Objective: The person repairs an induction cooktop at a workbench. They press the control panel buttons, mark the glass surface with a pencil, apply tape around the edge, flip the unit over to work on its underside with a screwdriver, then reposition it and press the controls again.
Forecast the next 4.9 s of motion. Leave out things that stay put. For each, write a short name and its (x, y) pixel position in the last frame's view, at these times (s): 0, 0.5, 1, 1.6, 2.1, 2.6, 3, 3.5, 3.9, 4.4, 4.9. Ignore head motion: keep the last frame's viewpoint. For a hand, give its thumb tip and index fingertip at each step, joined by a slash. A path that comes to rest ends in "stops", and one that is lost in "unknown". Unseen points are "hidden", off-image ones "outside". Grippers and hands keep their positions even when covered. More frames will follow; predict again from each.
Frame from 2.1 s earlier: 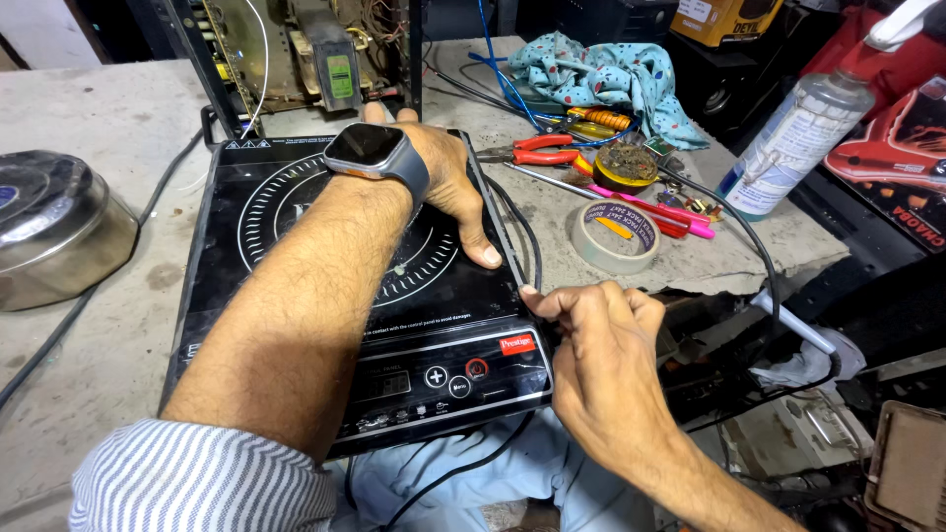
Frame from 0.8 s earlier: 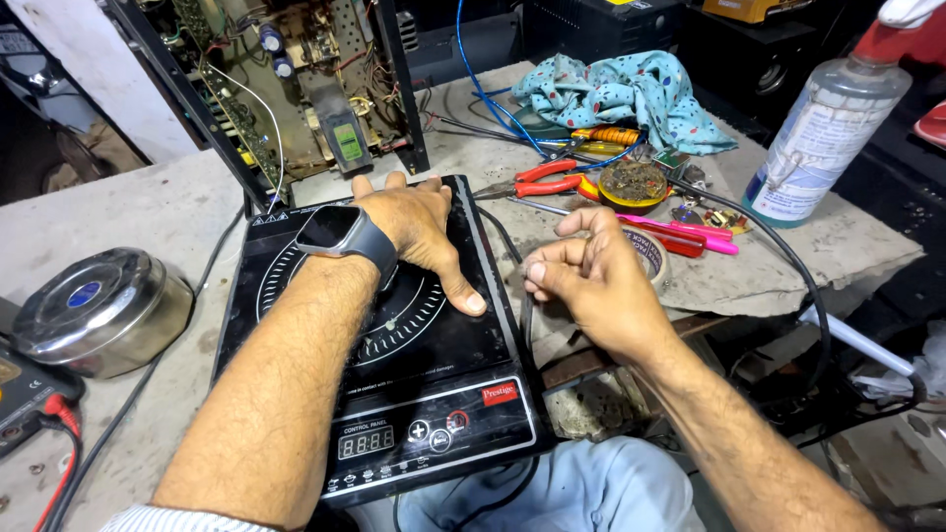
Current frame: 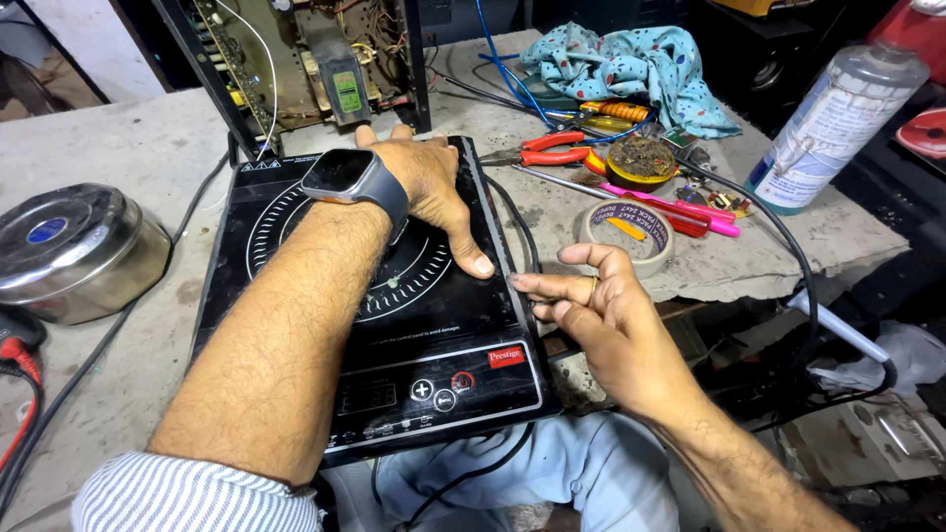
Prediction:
left hand: (476, 280)/(435, 182) (481, 282)/(444, 213) (489, 282)/(441, 210) (494, 279)/(470, 203) (485, 276)/(452, 209) (483, 276)/(437, 190) (475, 278)/(422, 215) (477, 275)/(424, 208) (469, 281)/(437, 161) (466, 290)/(434, 162) (470, 288)/(436, 170)
right hand: (559, 300)/(561, 256) (566, 301)/(550, 264) (575, 324)/(555, 284) (519, 378)/(575, 329) (480, 406)/(529, 349) (672, 288)/(716, 243) (562, 315)/(559, 303) (589, 330)/(548, 303) (585, 223)/(587, 224) (476, 161)/(457, 149) (496, 159)/(472, 151)

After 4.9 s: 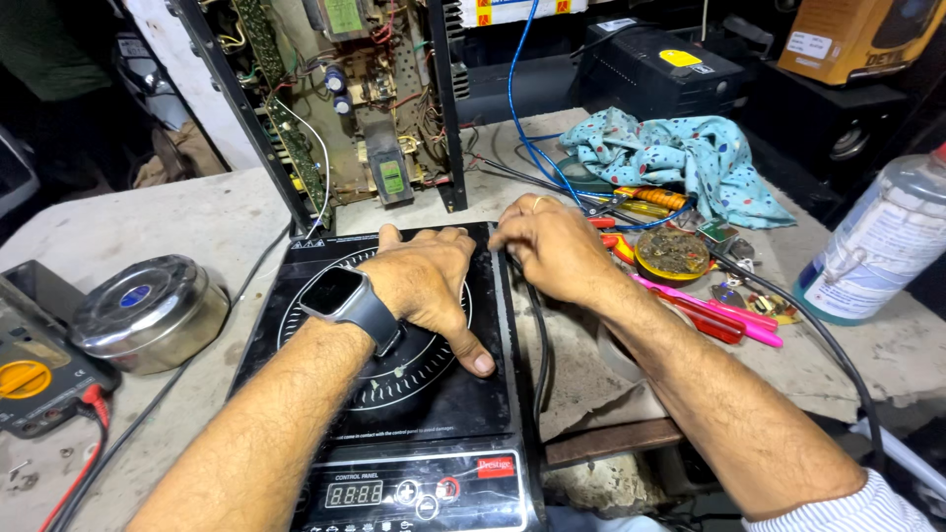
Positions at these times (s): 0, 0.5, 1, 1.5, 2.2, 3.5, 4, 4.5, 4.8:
left hand: (477, 379)/(462, 254) (479, 377)/(465, 235) (473, 381)/(470, 236) (473, 381)/(474, 237) (476, 381)/(470, 241) (477, 382)/(461, 259) stops
right hand: (522, 244)/(498, 236) (512, 236)/(514, 233) (505, 234)/(498, 224) (507, 227)/(503, 232) (519, 222)/(513, 233) (495, 216)/(492, 218) (505, 222)/(490, 218) stops

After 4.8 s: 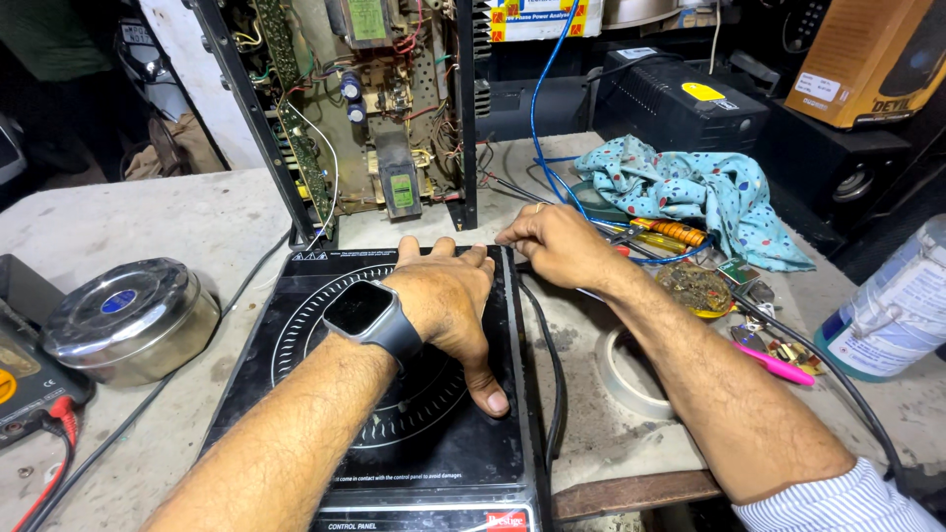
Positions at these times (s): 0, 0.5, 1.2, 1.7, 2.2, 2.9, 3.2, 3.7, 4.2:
left hand: (484, 420)/(469, 286) (486, 422)/(466, 297) (485, 423)/(467, 297) (484, 423)/(471, 303) (486, 419)/(472, 291) (492, 413)/(461, 307) (494, 415)/(461, 308) (499, 414)/(461, 315) (493, 407)/(491, 266)
right hand: (519, 247)/(501, 240) (520, 239)/(508, 236) (524, 247)/(503, 242) (547, 260)/(504, 246) (534, 249)/(515, 222) (511, 232)/(535, 232) (506, 261)/(529, 245) (509, 302)/(531, 289) (640, 248)/(611, 244)

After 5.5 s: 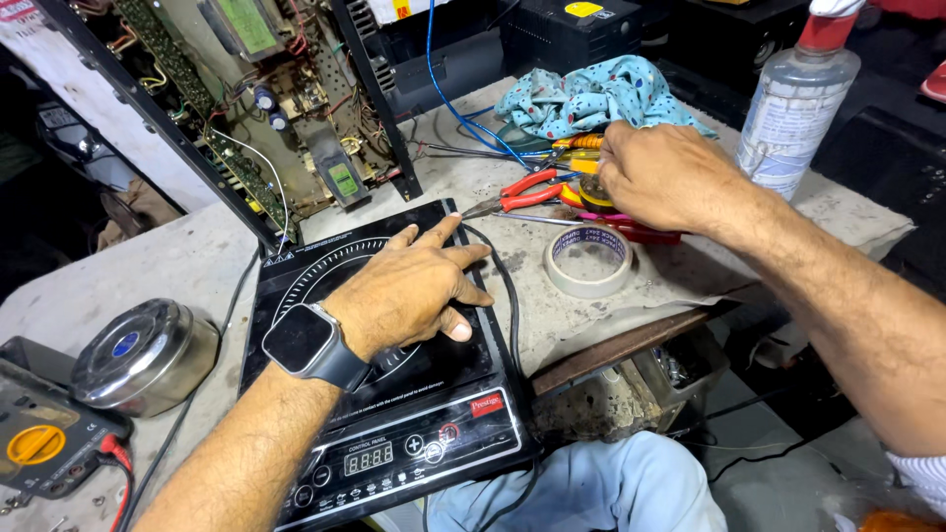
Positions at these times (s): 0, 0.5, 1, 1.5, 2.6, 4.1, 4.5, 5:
small yellow-orange blade strip: hidden (501, 180) (451, 197) (449, 206) (458, 248) (483, 323) (490, 348) (560, 316)
left hand: (460, 344)/(493, 300) (454, 348)/(485, 283) (456, 347)/(438, 202) (468, 344)/(406, 208) (473, 336)/(414, 211) (478, 321)/(405, 216) (478, 321)/(407, 214) (474, 323)/(416, 209)
right hand: (600, 170)/(618, 173) (499, 196)/(513, 188) (458, 204)/(453, 194) (452, 209)/(450, 200) (477, 246)/(470, 237) (507, 320)/(498, 312) (517, 341)/(504, 335) (579, 311)/(571, 300)

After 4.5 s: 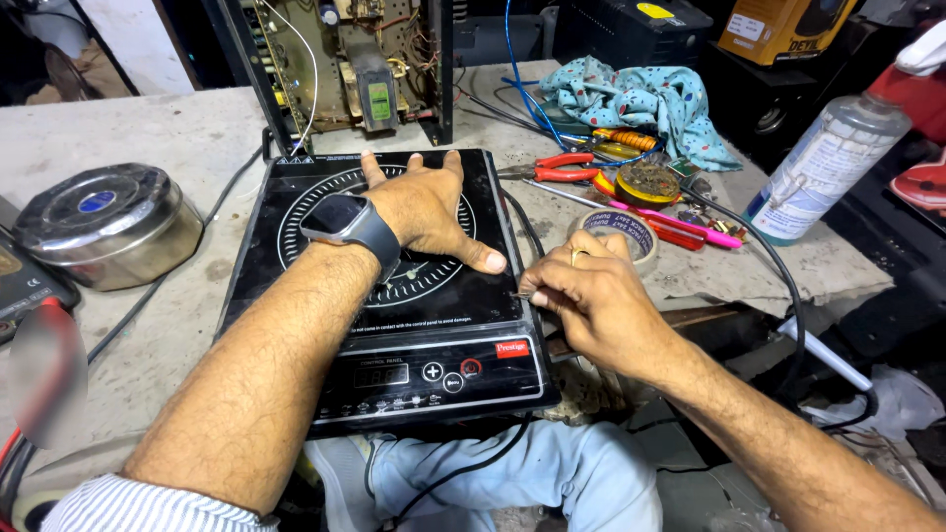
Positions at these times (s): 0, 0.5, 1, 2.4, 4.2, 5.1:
small yellow-orange blade strip: (526, 296) (620, 269) (571, 344) (596, 448) hidden (460, 241)
left hand: (497, 275)/(443, 152) (493, 276)/(458, 148) (586, 387)/(552, 336) (561, 471)/(565, 450) outside (433, 250)/(418, 250)
right hand: (538, 301)/(529, 292) (624, 279)/(620, 266) (595, 345)/(586, 324) (650, 349)/(625, 364) unknown

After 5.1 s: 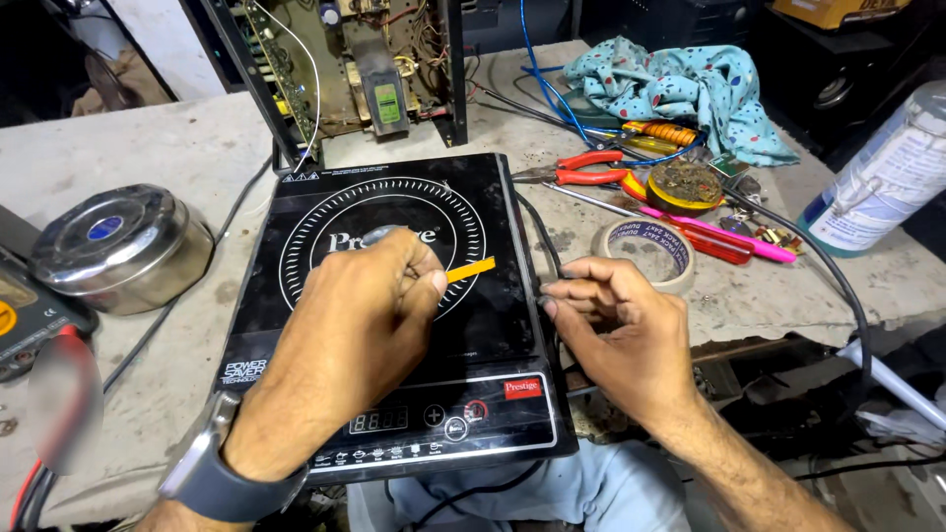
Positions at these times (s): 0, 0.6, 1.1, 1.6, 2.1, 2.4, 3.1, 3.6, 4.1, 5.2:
small yellow-orange blade strip: (467, 270) (479, 276) (529, 302) (527, 270) (530, 273) (536, 289) (562, 304) (556, 311) (556, 306) (526, 310)
left hand: (437, 282)/(421, 281) (450, 272)/(433, 271) (486, 313)/(470, 298) (493, 263)/(475, 264) (496, 266)/(479, 265) (503, 288)/(483, 274) (499, 333)/(485, 268) (511, 329)/(505, 285) (523, 331)/(505, 314) (503, 388)/(502, 238)
right hand: (555, 304)/(571, 265) (571, 312)/(572, 272) (596, 323)/(584, 277) (603, 348)/(594, 296) (600, 392)/(589, 357) (605, 355)/(631, 289) (566, 313)/(556, 301) (562, 306)/(559, 292) (577, 299)/(571, 290) (540, 309)/(543, 309)

